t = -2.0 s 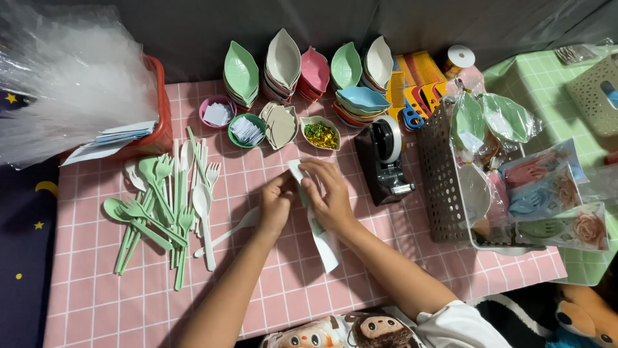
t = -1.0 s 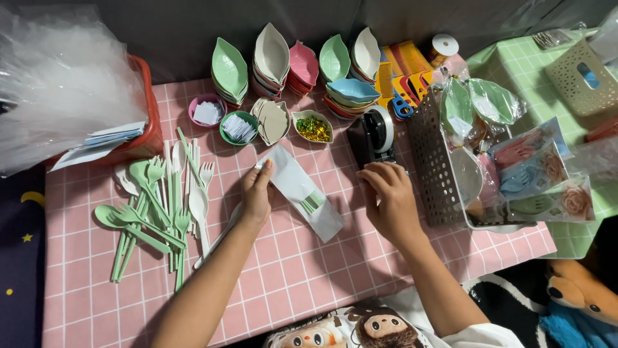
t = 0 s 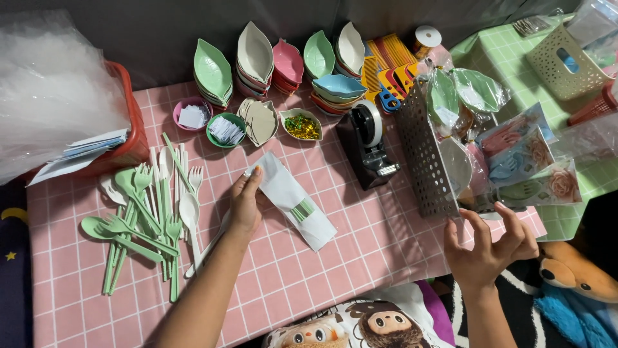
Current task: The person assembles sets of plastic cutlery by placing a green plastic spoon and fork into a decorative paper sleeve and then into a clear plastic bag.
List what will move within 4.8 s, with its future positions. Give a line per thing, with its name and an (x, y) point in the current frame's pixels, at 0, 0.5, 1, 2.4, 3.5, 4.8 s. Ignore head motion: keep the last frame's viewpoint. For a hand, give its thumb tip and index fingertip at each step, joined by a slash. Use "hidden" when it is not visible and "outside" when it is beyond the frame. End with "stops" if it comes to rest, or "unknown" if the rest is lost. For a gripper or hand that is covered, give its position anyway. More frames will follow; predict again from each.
wrapped green cutlery packet: (293, 202) (294, 202) (297, 204) (296, 203) (328, 178) (468, 148)
piece of clear tape: (456, 216) (487, 206) (285, 185) (284, 180) hidden hidden
left hand: (258, 169)/(263, 169) (260, 169)/(264, 172) (267, 171)/(271, 178) (269, 170)/(275, 172) (274, 174)/(284, 179) (282, 183)/(288, 183)
right hand: (457, 214)/(462, 216) (491, 204)/(490, 211) (286, 184)/(287, 184) (295, 181)/(283, 183) (331, 186)/(327, 167) (463, 151)/(497, 143)

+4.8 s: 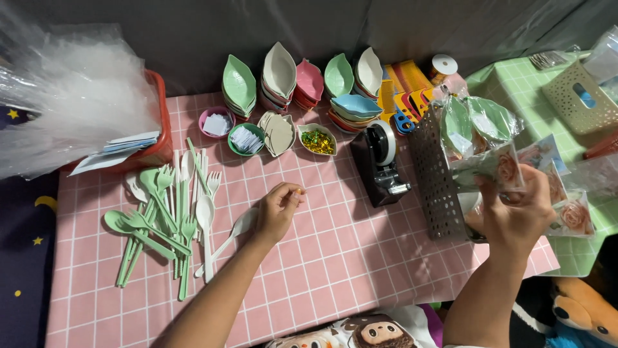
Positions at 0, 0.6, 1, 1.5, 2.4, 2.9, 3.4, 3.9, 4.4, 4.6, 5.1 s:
floral paper sleeve: hidden hidden hidden hidden hidden hidden hidden (79, 154) (261, 237) (265, 232) (268, 208)
white plastic spoon: (228, 242) (228, 242) (224, 242) (199, 219) (212, 235) (212, 235) (212, 235) (212, 235) hidden hidden hidden
pile of green and white plastic cutlery: (166, 218) (166, 218) (166, 218) (166, 218) (176, 217) (196, 211) (190, 216) stops
left hand: (298, 193)/(303, 194) (298, 196)/(303, 194) (261, 226)/(252, 207) (214, 205)/(220, 197) (209, 211)/(174, 180) (222, 205)/(201, 182) (166, 191)/(152, 183) (59, 160)/(61, 163) (236, 201)/(236, 197) (230, 196)/(225, 188) outside
right hand: (477, 175)/(512, 169) (416, 189)/(415, 179) (305, 208)/(288, 191) (273, 197)/(266, 184) (273, 198)/(265, 187) (272, 198)/(263, 187) (273, 198)/(265, 187) (272, 199)/(264, 186) (281, 212)/(265, 210) (264, 214)/(279, 221) (269, 195)/(286, 203)

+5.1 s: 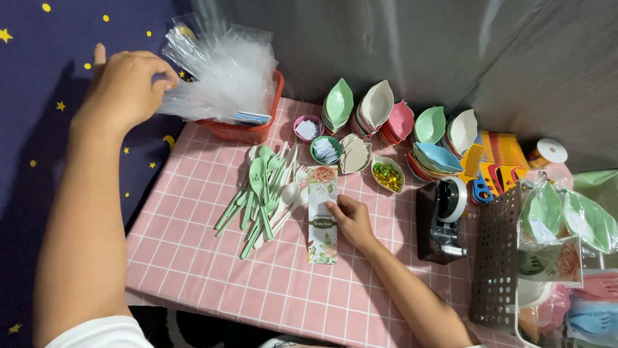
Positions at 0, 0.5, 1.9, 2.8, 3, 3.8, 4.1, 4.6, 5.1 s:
floral paper sleeve: (323, 215) (326, 212) (347, 207) (382, 171) (391, 171) (409, 170) (404, 174) (393, 173) (382, 172)
clear plastic bag: (188, 97) (225, 20) (344, 231) (329, 233) (333, 235) (330, 243) (329, 246) (324, 244) (321, 243)
left hand: (161, 81)/(172, 87) (139, 3)/(131, 7) (347, 172)/(339, 137) (336, 184)/(331, 157) (342, 185)/(333, 158) (347, 189)/(344, 176) (351, 193)/(346, 184) (347, 193)/(341, 183) (349, 192)/(344, 175)
right hand: (328, 203)/(339, 217) (331, 201)/(335, 191) (346, 194)/(344, 197) (382, 175)/(430, 155) (387, 172)/(398, 167) (388, 171)/(407, 173) (384, 173)/(401, 172) (375, 175)/(391, 174) (370, 182)/(383, 174)

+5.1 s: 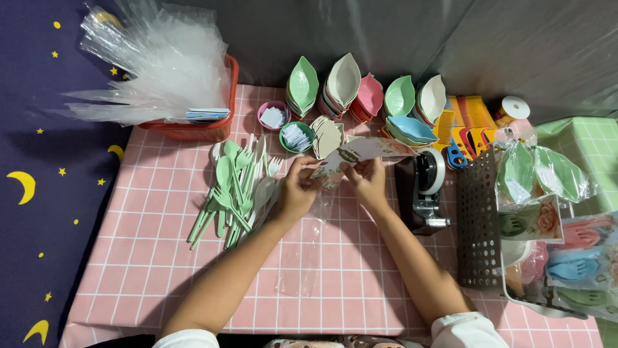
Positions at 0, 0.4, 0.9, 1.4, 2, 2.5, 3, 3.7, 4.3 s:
floral paper sleeve: (357, 153) (351, 140) (347, 150) (345, 147) (338, 156) (334, 166) (334, 171) (335, 174) (324, 187)
clear plastic bag: (305, 237) (302, 240) (303, 240) (305, 238) (301, 238) (319, 240) (316, 243) (297, 240) (297, 242)
left hand: (326, 179)/(318, 162) (329, 180)/(320, 158) (331, 181)/(322, 152) (329, 182)/(323, 170) (323, 173)/(321, 168) (322, 175)/(321, 175) (323, 178)/(321, 172) (330, 180)/(322, 160) (326, 176)/(318, 159)
right hand: (346, 164)/(358, 154) (347, 152)/(343, 151) (342, 160)/(342, 164) (338, 161)/(339, 166) (335, 166)/(337, 171) (335, 166)/(338, 164) (342, 159)/(341, 162) (342, 161)/(344, 163) (341, 156)/(341, 159)

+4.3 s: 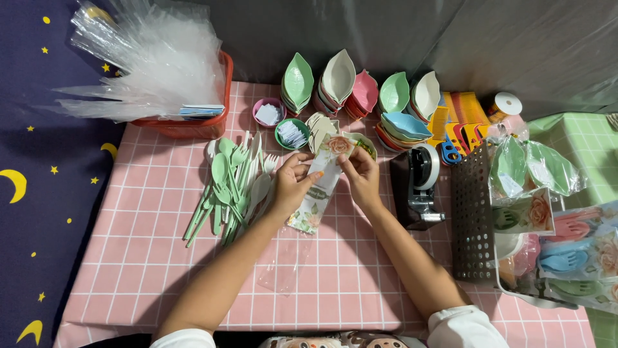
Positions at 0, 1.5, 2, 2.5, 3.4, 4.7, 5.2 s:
floral paper sleeve: (321, 184) (315, 199) (315, 198) (314, 202) (314, 195) (325, 186) (330, 179)
clear plastic bag: (294, 239) (311, 247) (313, 246) (313, 251) (292, 243) (301, 235) (297, 226)
green plastic fork: hidden hidden (245, 214) (311, 187) (360, 150) (347, 165) (347, 164)
left hand: (322, 173)/(314, 156) (255, 217)/(230, 178) (249, 223)/(236, 196) (311, 188)/(313, 176) (309, 187)/(318, 165) (313, 203)/(307, 149) (311, 208)/(325, 170)
right hand: (337, 152)/(337, 155) (317, 177)/(327, 141) (319, 177)/(320, 156) (328, 172)/(321, 170) (382, 141)/(374, 141) (365, 143)/(360, 140) (373, 139)/(374, 125)

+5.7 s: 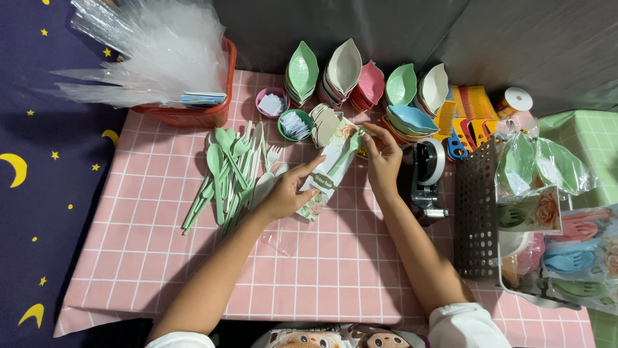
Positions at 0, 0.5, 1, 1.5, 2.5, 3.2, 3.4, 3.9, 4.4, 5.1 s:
floral paper sleeve: (329, 170) (326, 169) (310, 158) (254, 137) (290, 150) (307, 159) (307, 160) (313, 160) (311, 157) (250, 123)
clear plastic bag: (295, 217) (295, 218) (298, 214) (246, 203) (272, 206) (280, 213) (280, 211) (288, 209) (285, 208) (242, 184)
green plastic fork: (342, 162) (334, 165) (318, 151) (259, 130) (300, 147) (313, 156) (313, 157) hidden hidden hidden
green plastic spoon: hidden hidden hidden hidden (393, 83) (340, 111) (330, 122) (325, 138) (316, 144) (252, 109)
left hand: (315, 196)/(324, 159) (310, 191)/(321, 157) (302, 177)/(306, 155) (237, 150)/(246, 136) (292, 166)/(288, 154) (305, 174)/(304, 165) (306, 173)/(305, 163) (302, 179)/(310, 156) (302, 174)/(307, 150) (241, 146)/(241, 119)
right hand: (361, 134)/(364, 122) (354, 139)/(352, 132) (350, 152)/(340, 142) (301, 156)/(293, 143) (373, 88)/(376, 85) (331, 113)/(376, 56) (330, 108)/(350, 69) (340, 103)/(341, 95) (329, 108)/(324, 100) (288, 145)/(279, 141)

